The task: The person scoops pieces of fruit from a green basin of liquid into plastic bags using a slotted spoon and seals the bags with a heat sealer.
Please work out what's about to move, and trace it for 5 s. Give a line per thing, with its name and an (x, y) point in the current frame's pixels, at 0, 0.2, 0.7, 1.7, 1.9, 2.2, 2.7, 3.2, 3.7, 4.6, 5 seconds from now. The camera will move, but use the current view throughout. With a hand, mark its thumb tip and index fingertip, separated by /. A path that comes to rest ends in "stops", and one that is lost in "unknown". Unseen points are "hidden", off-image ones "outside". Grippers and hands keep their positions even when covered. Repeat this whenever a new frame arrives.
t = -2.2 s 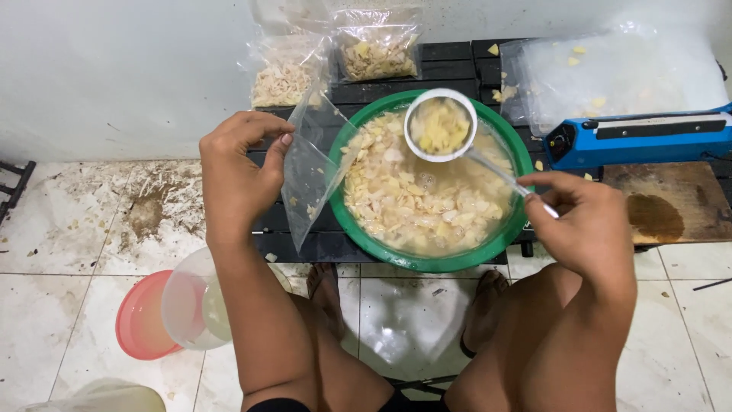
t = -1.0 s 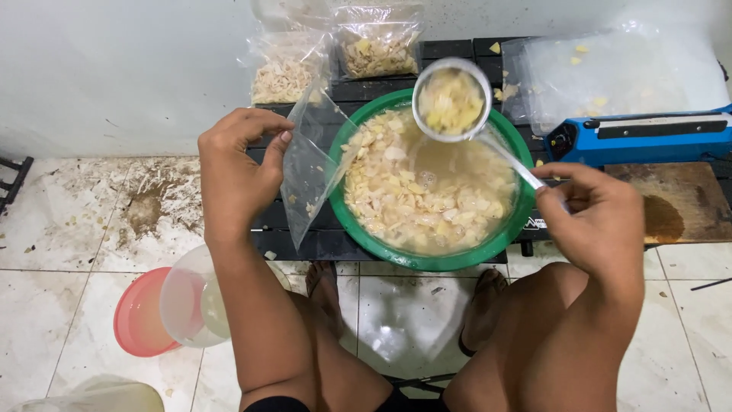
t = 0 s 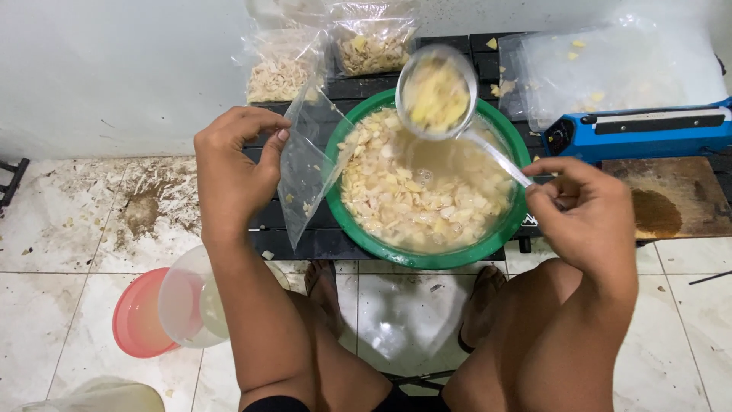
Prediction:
metal strainer spoon: (437, 93) (438, 106) (451, 80) (439, 123) (454, 71) (448, 96) (453, 77) (433, 108) (444, 109) (458, 80) (454, 81)

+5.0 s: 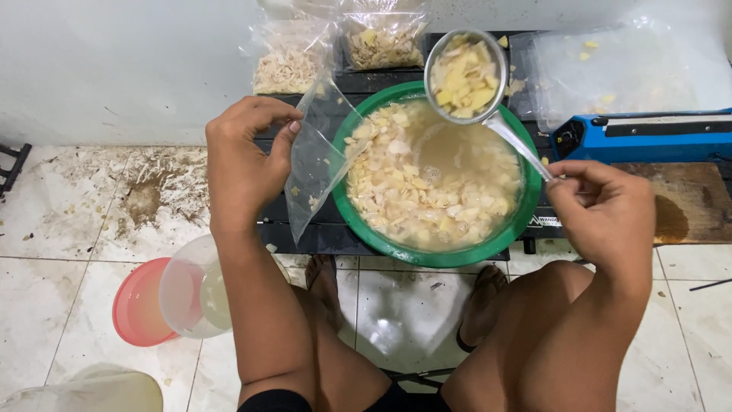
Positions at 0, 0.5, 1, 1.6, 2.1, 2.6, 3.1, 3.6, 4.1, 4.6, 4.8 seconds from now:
metal strainer spoon: (467, 77) (418, 89) (338, 111) (318, 143) (304, 157) (304, 171) (308, 169) (313, 151) (320, 155) (317, 135) (320, 134)
clear plastic bag: (323, 151) (314, 154) (292, 180) (284, 180) (277, 183) (277, 182) (286, 174) (288, 169) stops
left hand: (290, 124)/(304, 121) (290, 122)/(300, 116) (286, 123)/(293, 115) (287, 124)/(289, 118) (286, 136)/(285, 139) (294, 139)/(290, 143) (293, 135)/(296, 138) (291, 134)/(296, 134) stops
right hand: (566, 187)/(547, 171) (539, 180)/(528, 172) (470, 143)/(466, 136) (433, 136)/(426, 126) (396, 137)/(390, 131) (391, 151)/(378, 144) (404, 173)/(382, 166) (413, 174)/(388, 163) (414, 185)/(393, 173) (420, 174)/(397, 161) (426, 178)/(403, 163)

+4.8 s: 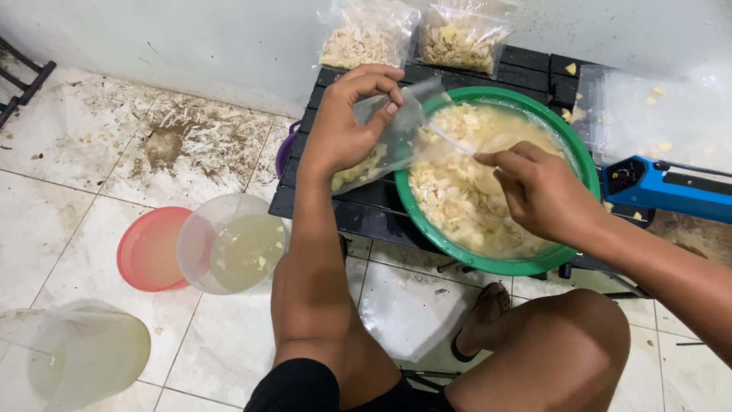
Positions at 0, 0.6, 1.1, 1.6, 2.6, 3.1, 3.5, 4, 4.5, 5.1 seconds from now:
metal strainer spoon: (404, 117) (453, 92) (547, 118) (493, 110) (504, 147) (497, 153) (498, 155) (492, 150) (504, 154) (497, 149)
clear plastic bag: (383, 140) (381, 137) (395, 142) (396, 142) (423, 134) (418, 143) (411, 142) (407, 136) (421, 121) (417, 121)
left hand: (395, 104)/(401, 106) (377, 91)/(382, 92) (387, 95)/(393, 96) (403, 109)/(411, 104) (433, 124)/(438, 126) (444, 103)/(440, 102) (394, 105)/(417, 102) (382, 115)/(403, 104) (407, 109)/(408, 70) (400, 99)/(413, 68)
right hand: (501, 182)/(480, 164) (578, 194)/(555, 168) (650, 210)/(633, 190) (605, 162)/(580, 143) (617, 175)/(590, 171) (605, 183)/(579, 183) (611, 187)/(588, 189) (604, 194)/(577, 188) (615, 203)/(589, 197) (604, 198)/(576, 194)

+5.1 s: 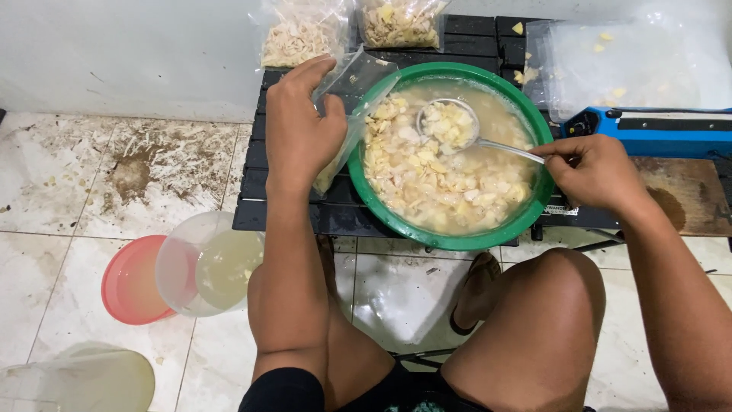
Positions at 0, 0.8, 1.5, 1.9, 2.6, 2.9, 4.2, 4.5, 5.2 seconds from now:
metal strainer spoon: (447, 126) (458, 129) (460, 129) (458, 126) (465, 121) (496, 56) (471, 86) (485, 65) (494, 63)
clear plastic bag: (351, 114) (351, 123) (351, 123) (352, 122) (351, 123) (351, 127) (345, 130) stops
left hand: (327, 95)/(335, 61) (317, 104)/(321, 69) (323, 92)/(325, 65) (322, 95)/(329, 64) (321, 96)/(333, 76) (320, 96)/(334, 97) (325, 100)/(333, 70) stops
right hand: (556, 159)/(531, 158) (571, 162)/(545, 160) (572, 167)/(544, 165) (568, 162)/(542, 160) (567, 171)/(555, 156) (605, 135)/(600, 115) (569, 160)/(565, 140) (577, 157)/(576, 137) (582, 164)/(579, 144)

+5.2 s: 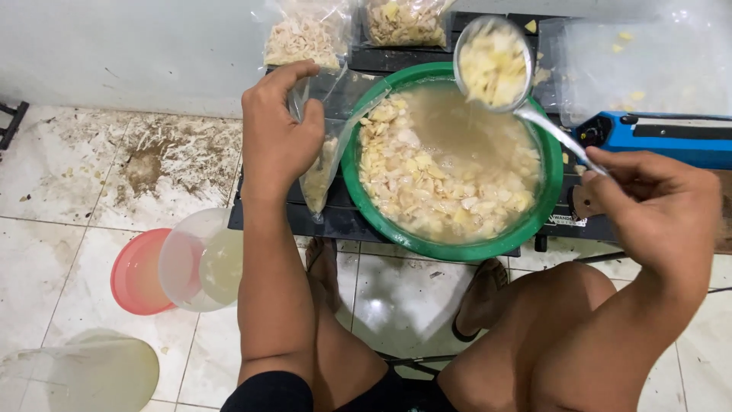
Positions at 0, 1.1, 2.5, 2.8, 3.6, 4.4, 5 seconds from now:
metal strainer spoon: (494, 64) (470, 107) (502, 48) (465, 97) (469, 111) (492, 68) (465, 128)
right hand: (586, 175)/(584, 153) (564, 174)/(558, 161) (604, 154)/(603, 156) (559, 175)/(559, 173) (575, 172)/(571, 167) (594, 153)/(599, 146) (578, 169)/(582, 163)

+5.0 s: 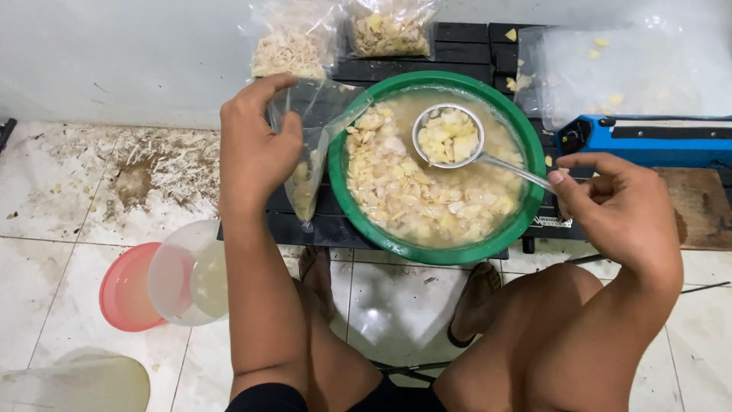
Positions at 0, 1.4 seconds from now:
metal strainer spoon: (448, 136) (477, 80)
right hand: (558, 173)/(562, 167) (574, 175)/(571, 172)

